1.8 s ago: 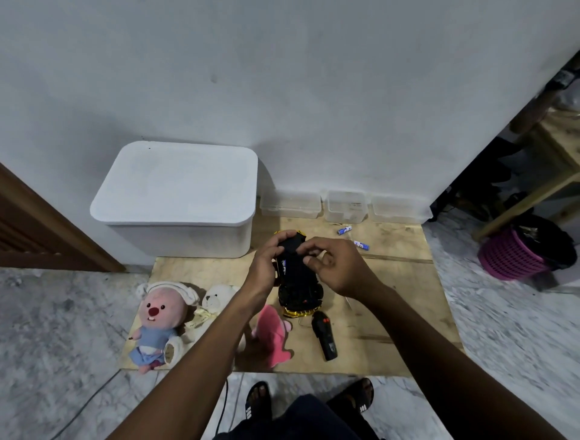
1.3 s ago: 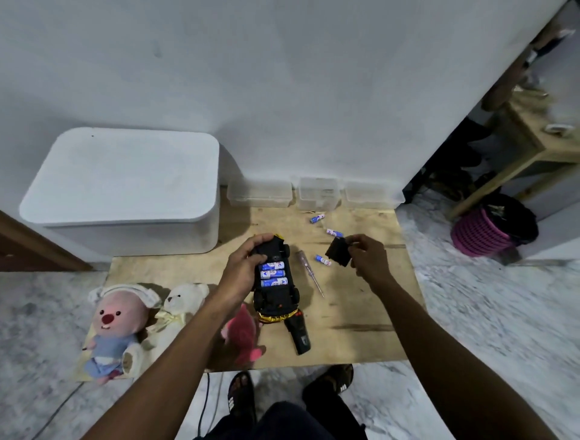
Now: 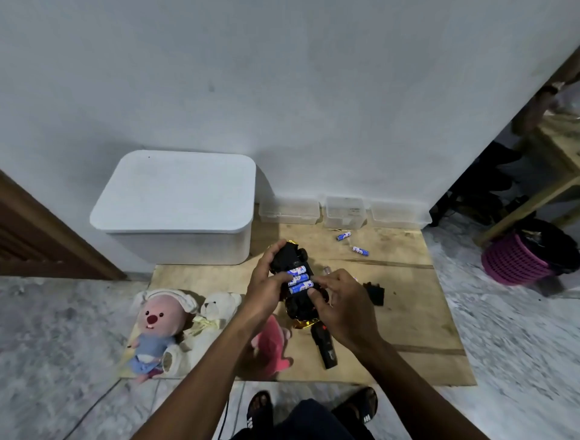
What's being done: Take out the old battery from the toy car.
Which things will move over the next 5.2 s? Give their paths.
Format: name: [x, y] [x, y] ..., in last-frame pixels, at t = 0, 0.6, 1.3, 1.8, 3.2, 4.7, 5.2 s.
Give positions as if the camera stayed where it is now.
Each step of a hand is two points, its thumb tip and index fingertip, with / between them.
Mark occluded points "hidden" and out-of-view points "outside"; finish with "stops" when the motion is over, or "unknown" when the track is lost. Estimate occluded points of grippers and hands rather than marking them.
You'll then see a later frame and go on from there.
black and yellow toy car: [299, 283] [293, 283] [296, 280] [299, 281] [298, 277] [301, 279] [298, 268]
blue and white AA battery: [301, 287] [298, 285] [327, 257] hidden [325, 276] [340, 276] [367, 286]
blue and white AA battery: [296, 271] [296, 271] [296, 271] [296, 271] [298, 265] [323, 261] hidden
left hand: [291, 278]/[288, 241] [290, 281]/[278, 239] [274, 265]/[286, 237] [275, 266]/[289, 236] [280, 265]/[286, 231] [289, 268]/[288, 236] [294, 255]/[289, 241]
right hand: [309, 289]/[312, 273] [301, 285]/[306, 279] [310, 265]/[304, 260] [293, 282]/[291, 274] [303, 266]/[306, 256] [326, 258]/[324, 262] [352, 264]/[353, 268]

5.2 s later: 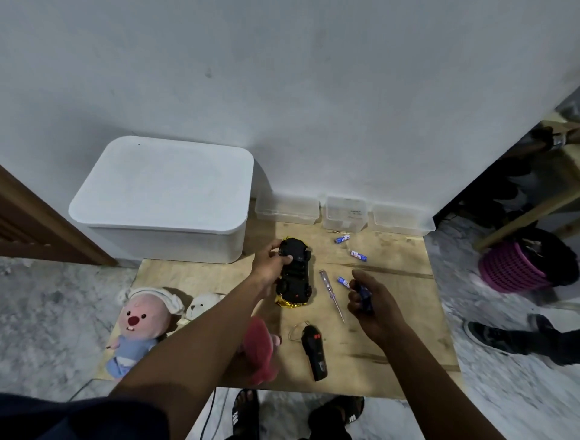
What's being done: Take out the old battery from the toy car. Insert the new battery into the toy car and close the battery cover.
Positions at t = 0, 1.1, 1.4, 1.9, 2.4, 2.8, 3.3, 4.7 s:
black and yellow toy car: [294, 271] [281, 253] stops
clear plastic lidded box: [401, 220] [401, 220] [409, 218] [405, 218] [407, 218] [414, 215] [413, 216] [402, 220]
blue and white AA battery: [364, 296] hidden hidden hidden hidden [421, 245] [402, 224] [392, 219]
blue and white AA battery: hidden hidden hidden hidden hidden [425, 242] [406, 221] hidden
blue and white AA battery: hidden hidden hidden hidden hidden [435, 240] [414, 218] hidden
left hand: [290, 259]/[286, 243] [392, 227]/[398, 225] [403, 232]/[400, 220] [401, 227]/[394, 221] [401, 225]/[400, 221] [404, 203]/[406, 200] [404, 202]/[408, 200] [395, 228]/[393, 225]
right hand: [351, 273]/[351, 277] [416, 234]/[429, 235] [416, 233]/[421, 217] [419, 233]/[417, 222] [414, 232]/[416, 218] [422, 225]/[419, 227] [412, 214]/[411, 208] [419, 236]/[413, 226]

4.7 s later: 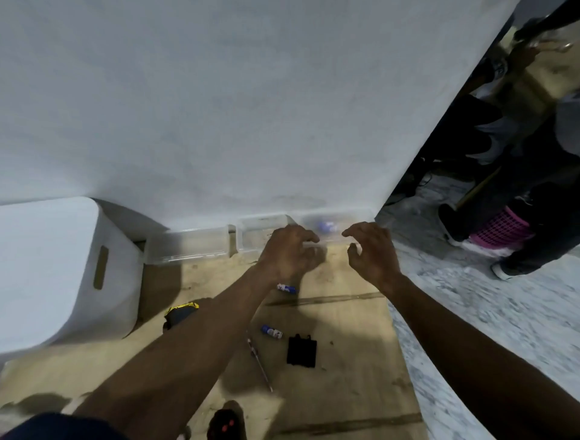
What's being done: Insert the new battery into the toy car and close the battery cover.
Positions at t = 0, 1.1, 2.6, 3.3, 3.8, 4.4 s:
black and yellow toy car: [181, 317] [187, 346] [182, 356] [116, 424] [110, 420] [120, 397]
blue and white AA battery: [272, 332] [272, 332] [195, 335] outside outside outside
blue and white AA battery: [286, 289] hidden [242, 329] [138, 431] [130, 431] [89, 425]
left hand: [316, 251]/[316, 245] [182, 324]/[175, 313] [155, 330]/[166, 317] [89, 394]/[102, 364] [88, 389]/[98, 360] [91, 371]/[101, 344]
right hand: [354, 249]/[345, 237] [270, 280]/[261, 272] [213, 330]/[217, 321] [104, 421]/[109, 404] [98, 410]/[108, 389] [107, 422]/[84, 376]

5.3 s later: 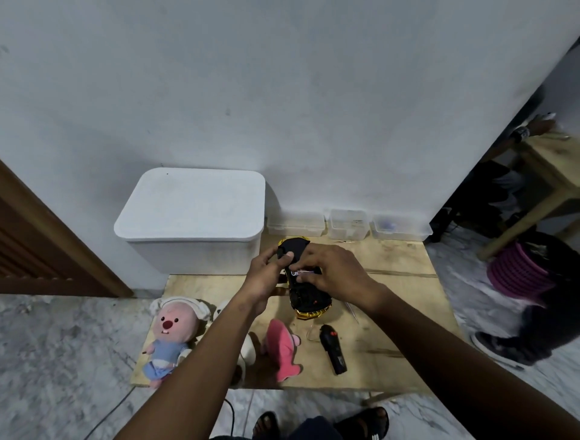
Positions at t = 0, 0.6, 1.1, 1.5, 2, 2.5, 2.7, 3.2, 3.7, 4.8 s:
black and yellow toy car: [304, 279] [294, 277] [295, 275] [299, 276] [300, 278] [302, 277] [302, 275] [299, 271] [311, 278] [325, 284]
blue and white AA battery: hidden hidden [311, 258] [310, 268] [308, 272] [306, 276] [306, 275] [303, 274] [314, 289] [314, 289]
left hand: [293, 254]/[297, 248] [285, 253]/[290, 248] [282, 252]/[285, 247] [285, 254]/[288, 250] [288, 255]/[292, 251] [290, 253]/[292, 249] [291, 255]/[290, 250] [289, 253]/[289, 246] [302, 257]/[301, 249] [316, 262]/[317, 260]
right hand: [295, 276]/[288, 265] [289, 274]/[283, 268] [311, 268]/[301, 235] [304, 265]/[306, 245] [315, 280]/[296, 267] [307, 277]/[314, 258] [306, 276]/[315, 269] [309, 270]/[313, 269] [337, 269]/[338, 273] [383, 299]/[384, 294]

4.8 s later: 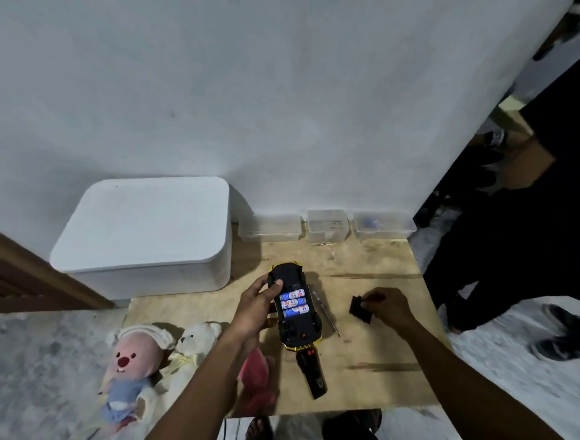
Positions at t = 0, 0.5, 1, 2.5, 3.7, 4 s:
black and yellow toy car: [295, 306] [270, 312] [260, 318] [263, 322] [264, 323] [258, 316]
black battery cover: [361, 309] [287, 295] [247, 315] [251, 326] [253, 328] [248, 320]
left hand: [283, 282]/[286, 277] [255, 284]/[260, 278] [247, 290]/[251, 285] [251, 296]/[254, 286] [259, 306]/[256, 287] [251, 298]/[250, 282]
right hand: [363, 308]/[364, 302] [303, 282]/[300, 274] [264, 296]/[256, 296] [265, 307]/[267, 295] [266, 303]/[266, 300] [264, 318]/[259, 291]

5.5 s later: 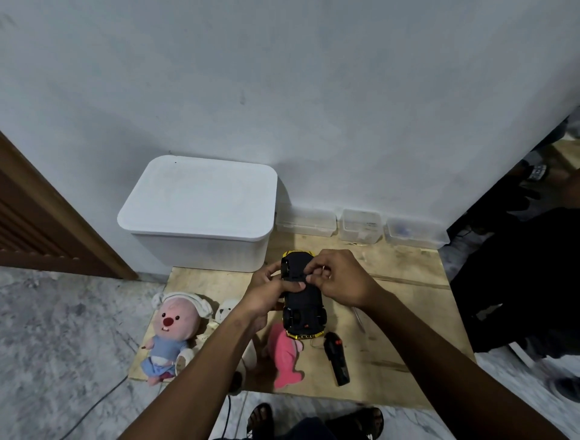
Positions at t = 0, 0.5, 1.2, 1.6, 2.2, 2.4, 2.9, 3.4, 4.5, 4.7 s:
clear-handled screwdriver: [357, 318] [357, 318] [351, 302] [350, 234] [331, 237] [329, 239] [326, 246] stops
left hand: [304, 290]/[300, 267] [300, 277]/[289, 247] [295, 277]/[306, 270] [306, 277]/[308, 276] [310, 275]/[312, 274] [310, 274]/[311, 273] [312, 277]/[314, 277] [309, 275]/[311, 275] [310, 275]/[312, 272] [309, 272]/[311, 269]
right hand: [311, 277]/[306, 274] [321, 244]/[324, 252] [347, 301]/[345, 291] [348, 240]/[360, 206] [329, 241]/[341, 203] [328, 242]/[338, 205] [325, 249]/[326, 211] [320, 248]/[330, 212] [319, 249]/[325, 221] [315, 246]/[325, 223]

